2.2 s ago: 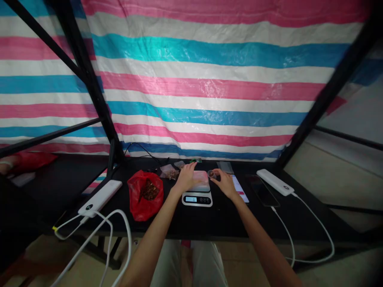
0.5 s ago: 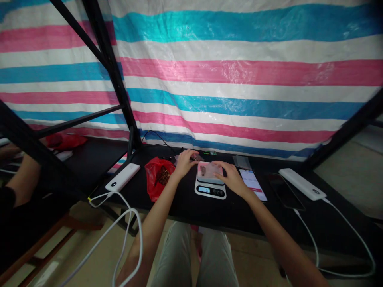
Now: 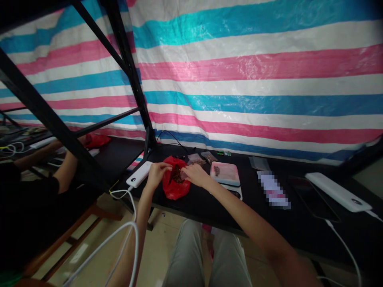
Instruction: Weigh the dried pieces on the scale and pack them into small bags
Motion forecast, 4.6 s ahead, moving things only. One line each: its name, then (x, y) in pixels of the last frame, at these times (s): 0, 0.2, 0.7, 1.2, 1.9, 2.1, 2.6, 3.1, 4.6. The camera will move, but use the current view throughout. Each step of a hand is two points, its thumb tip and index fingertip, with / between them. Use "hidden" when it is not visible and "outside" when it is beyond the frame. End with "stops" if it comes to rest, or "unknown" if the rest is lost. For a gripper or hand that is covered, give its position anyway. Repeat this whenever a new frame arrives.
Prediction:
small clear plastic cup: hidden hidden hidden (181, 175) (196, 167) (218, 167) (245, 170) (245, 169) (242, 154)
left hand: (170, 166)/(172, 167) (167, 176)/(162, 168) (171, 180)/(169, 176) (169, 180)/(167, 174) (177, 175)/(176, 166) (209, 176)/(211, 166) (234, 176)/(233, 164) (235, 172)/(233, 162) (230, 171)/(228, 160)
right hand: (185, 178)/(182, 172) (182, 173)/(181, 174) (183, 176)/(181, 176) (183, 181)/(181, 175) (197, 171)/(196, 164) (219, 170)/(219, 161) (247, 174)/(247, 167) (246, 174)/(246, 166) (250, 158)/(241, 151)

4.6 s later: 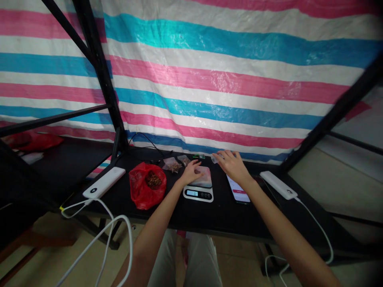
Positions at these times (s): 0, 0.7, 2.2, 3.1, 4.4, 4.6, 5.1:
small clear plastic cup: (215, 158) (166, 182) (158, 181) (158, 183) (220, 171) (217, 165) (212, 165)
left hand: (204, 174)/(203, 163) (148, 203)/(154, 197) (146, 167)/(146, 165) (147, 171)/(149, 170) (210, 175)/(208, 166) stops
right hand: (221, 161)/(214, 155) (167, 187)/(166, 179) (161, 185)/(162, 181) (159, 187)/(159, 180) (221, 175)/(220, 167) (221, 170)/(218, 162) (218, 167)/(211, 164)

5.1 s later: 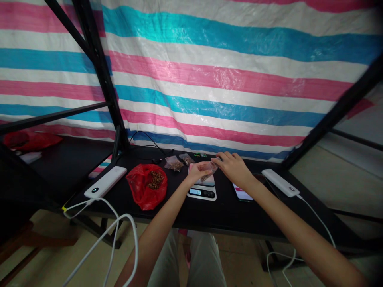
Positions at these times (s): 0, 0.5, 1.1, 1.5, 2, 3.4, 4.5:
small clear zip bag: (207, 171) (212, 180) (221, 186) (219, 180) (207, 168) (199, 175) (208, 173)
small clear plastic cup: (215, 163) (217, 178) (227, 184) (228, 177) (218, 162) (218, 172) (218, 172)
left hand: (213, 173)/(212, 164) (217, 184)/(213, 169) (224, 198)/(225, 182) (224, 189)/(223, 173) (212, 169)/(208, 160) (184, 164)/(187, 165) (212, 182)/(216, 168)
right hand: (221, 165)/(214, 162) (216, 172)/(213, 168) (229, 189)/(225, 181) (229, 180)/(225, 173) (222, 164)/(217, 158) (223, 192)/(217, 184) (223, 186)/(218, 184)

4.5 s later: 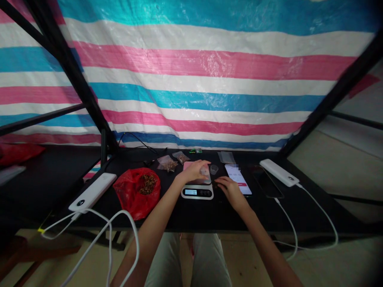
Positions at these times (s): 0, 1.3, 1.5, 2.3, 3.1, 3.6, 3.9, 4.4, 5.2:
small clear zip bag: (203, 171) (198, 169) (194, 163) (194, 170) (201, 170) (197, 167) (196, 170) (196, 171) (191, 172)
left hand: (208, 181)/(212, 165) (204, 167)/(203, 153) (201, 163)/(202, 151) (183, 160)/(186, 161) (200, 182)/(206, 165) (202, 169)/(206, 160) (200, 170)/(204, 163) (200, 176)/(199, 159) (184, 163)/(185, 164)
right hand: (220, 184)/(214, 182) (205, 159)/(199, 156) (220, 175)/(215, 170) (223, 189)/(221, 189) (221, 181)/(219, 180) (204, 163)/(200, 161) (202, 161)/(200, 161) (217, 187)/(217, 180) (215, 186)/(210, 183)

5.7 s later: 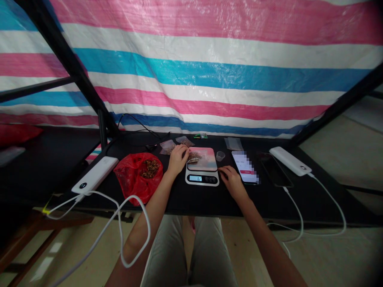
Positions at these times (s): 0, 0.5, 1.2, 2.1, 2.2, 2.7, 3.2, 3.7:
left hand: (189, 150)/(191, 152) (209, 165)/(211, 149) (206, 155)/(208, 145) (199, 147)/(200, 140) (196, 144)/(198, 141) (194, 144)/(197, 143) (201, 152)/(202, 146) (208, 162)/(207, 150)
right hand: (222, 172)/(217, 169) (224, 165)/(223, 162) (206, 146)/(200, 143) (222, 169)/(220, 170) (223, 169)/(222, 169) (211, 155)/(210, 156) (213, 157)/(213, 155) (210, 155)/(208, 154)

